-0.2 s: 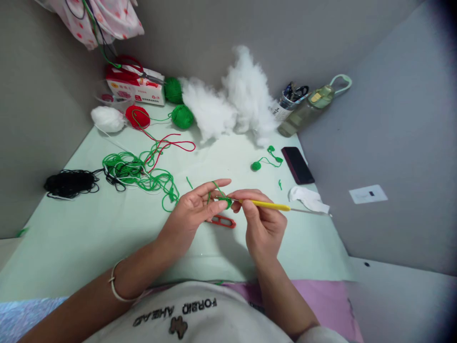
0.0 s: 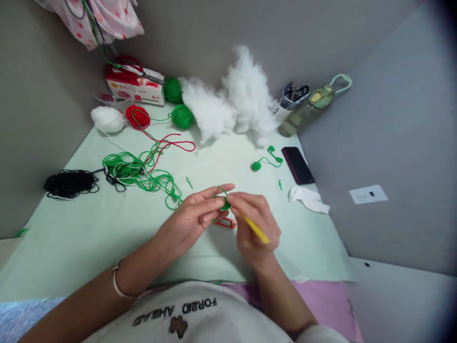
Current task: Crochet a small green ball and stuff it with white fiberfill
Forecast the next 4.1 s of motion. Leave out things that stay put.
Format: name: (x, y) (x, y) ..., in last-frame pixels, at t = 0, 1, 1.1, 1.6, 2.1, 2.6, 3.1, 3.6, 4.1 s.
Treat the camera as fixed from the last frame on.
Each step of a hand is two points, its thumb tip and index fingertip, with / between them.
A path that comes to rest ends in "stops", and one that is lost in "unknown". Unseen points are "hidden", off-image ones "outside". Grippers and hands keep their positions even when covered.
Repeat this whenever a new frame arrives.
yellow-handled crochet hook: (257, 231) (241, 239) (267, 232) (243, 236) (276, 198) (283, 202) (283, 201) (262, 220) (276, 210)
small green crochet piece: (226, 205) (218, 200) (224, 199) (217, 198) (229, 201) (222, 202) (225, 201) (227, 203) (224, 197)
right hand: (239, 209)/(230, 201) (229, 213)/(218, 205) (239, 209)/(229, 202) (232, 209)/(222, 200) (249, 195)/(238, 194) (254, 200)/(240, 199) (257, 200)/(244, 197) (237, 205)/(229, 196) (247, 201)/(238, 196)

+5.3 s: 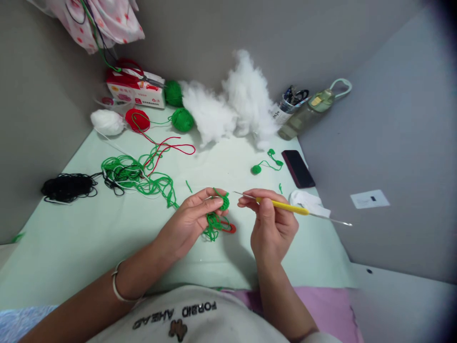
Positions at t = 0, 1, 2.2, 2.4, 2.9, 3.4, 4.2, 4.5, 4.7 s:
yellow-handled crochet hook: (290, 208) (278, 216) (265, 236) (273, 211) (279, 208) (272, 196) (313, 189) (328, 187) (281, 187)
small green crochet piece: (224, 203) (228, 207) (225, 208) (226, 208) (225, 207) (228, 210) (357, 223) (316, 207) (255, 215)
loose tangle of green yarn: (137, 175) (137, 175) (137, 175) (137, 175) (137, 175) (137, 175) (118, 172) (123, 170) (126, 168)
left hand: (224, 199)/(225, 195) (231, 205)/(230, 191) (227, 204)/(232, 190) (229, 206)/(231, 187) (227, 203)/(231, 188) (227, 208)/(231, 191) (88, 118)/(106, 134) unknown
right hand: (265, 199)/(253, 196) (248, 205)/(239, 202) (239, 216)/(230, 208) (246, 205)/(236, 203) (251, 203)/(242, 203) (257, 195)/(246, 200) (342, 191)/(356, 200) (331, 186)/(330, 190) (276, 185)/(265, 196)

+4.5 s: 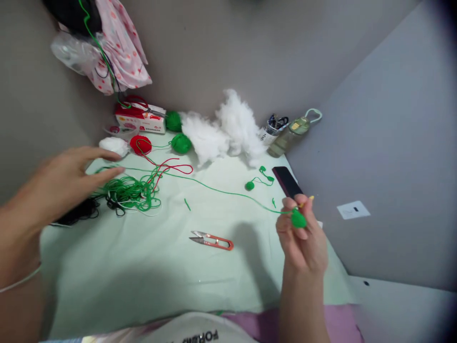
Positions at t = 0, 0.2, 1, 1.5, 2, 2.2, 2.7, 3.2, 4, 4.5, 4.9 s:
yellow-handled crochet hook: (306, 201) (266, 202) (273, 210) (277, 219) (270, 215) (269, 214) (255, 260) (272, 223) (267, 213) (239, 268) (267, 221)
small green crochet piece: (298, 219) (247, 229) (239, 227) (233, 231) (225, 223) stops
right hand: (308, 201)/(307, 204) (262, 201)/(254, 211) (263, 207)/(252, 213) (262, 217)/(250, 222) (255, 213)/(244, 218) (254, 212)/(244, 218) (230, 236)/(221, 229) (249, 218)/(239, 219) (249, 213)/(242, 217) (229, 232)/(219, 229) (242, 217)/(235, 217)

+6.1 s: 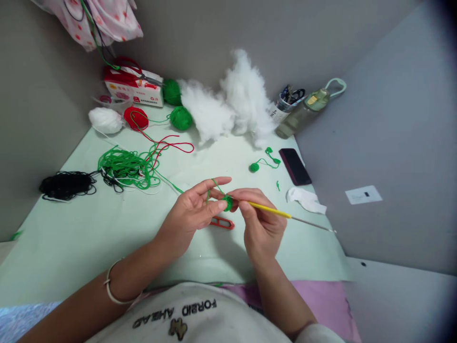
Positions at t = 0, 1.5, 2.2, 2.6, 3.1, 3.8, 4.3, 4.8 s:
yellow-handled crochet hook: (274, 212) (242, 248) (277, 227) (271, 241) (278, 235) (280, 197) (251, 247) (270, 229)
small green crochet piece: (228, 203) (221, 197) (221, 198) (221, 197) (218, 205) (222, 204) (225, 202) (219, 198)
left hand: (230, 200)/(231, 179) (226, 197)/(221, 173) (223, 196)/(223, 178) (223, 195)/(225, 177) (219, 200)/(226, 186) (222, 202)/(226, 185) (226, 199)/(231, 183) (229, 200)/(230, 181)
right hand: (242, 202)/(236, 199) (229, 214)/(218, 208) (243, 209)/(236, 203) (240, 215)/(230, 209) (239, 218)/(227, 214) (256, 197)/(243, 200) (233, 213)/(224, 206) (238, 207)/(229, 204)

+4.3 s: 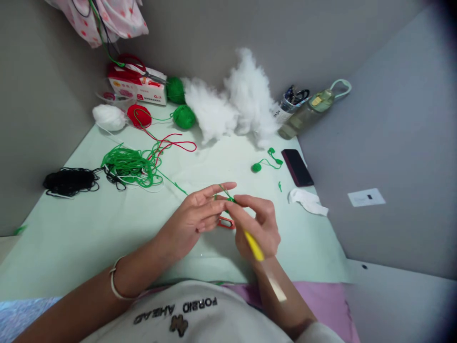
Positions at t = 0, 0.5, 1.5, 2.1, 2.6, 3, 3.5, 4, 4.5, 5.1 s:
yellow-handled crochet hook: (254, 247) (274, 230) (279, 207) (266, 220) (281, 204) (274, 203) (278, 197) (275, 212) (275, 199) (276, 202)
left hand: (230, 199)/(234, 183) (233, 199)/(234, 181) (229, 198)/(235, 186) (231, 196)/(230, 173) (228, 197)/(235, 184) (234, 205)/(237, 186) (231, 201)/(232, 178) (235, 202)/(239, 183) (234, 204)/(236, 180) (237, 210)/(239, 186)
right hand: (236, 212)/(228, 206) (242, 207)/(233, 203) (245, 200)/(235, 197) (243, 200)/(233, 195) (253, 196)/(245, 195) (246, 196)/(239, 196) (252, 194)/(242, 195) (242, 201)/(234, 197) (247, 195)/(239, 195) (247, 197)/(238, 199)

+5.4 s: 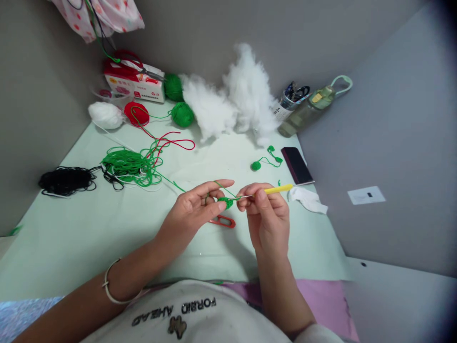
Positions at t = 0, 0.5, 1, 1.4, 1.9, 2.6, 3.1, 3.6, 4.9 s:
yellow-handled crochet hook: (276, 190) (276, 227) (277, 205) (287, 206) (274, 192) (290, 210) (260, 224) (272, 191) (234, 205)
small green crochet piece: (226, 203) (223, 199) (227, 202) (219, 197) (225, 200) (221, 195) (223, 202) (225, 198) (219, 185)
left hand: (227, 201)/(231, 183) (229, 199)/(225, 173) (228, 201)/(232, 180) (225, 196)/(232, 182) (226, 198)/(233, 185) (223, 193)/(230, 181) (225, 193)/(231, 181) (224, 197)/(231, 184) (221, 175)/(218, 180)
right hand: (257, 188)/(247, 196) (240, 209)/(229, 204) (246, 198)/(235, 197) (248, 198)/(237, 195) (253, 190)/(243, 194) (247, 200)/(235, 196) (238, 203)/(228, 196) (249, 189)/(238, 192) (225, 199)/(219, 166)

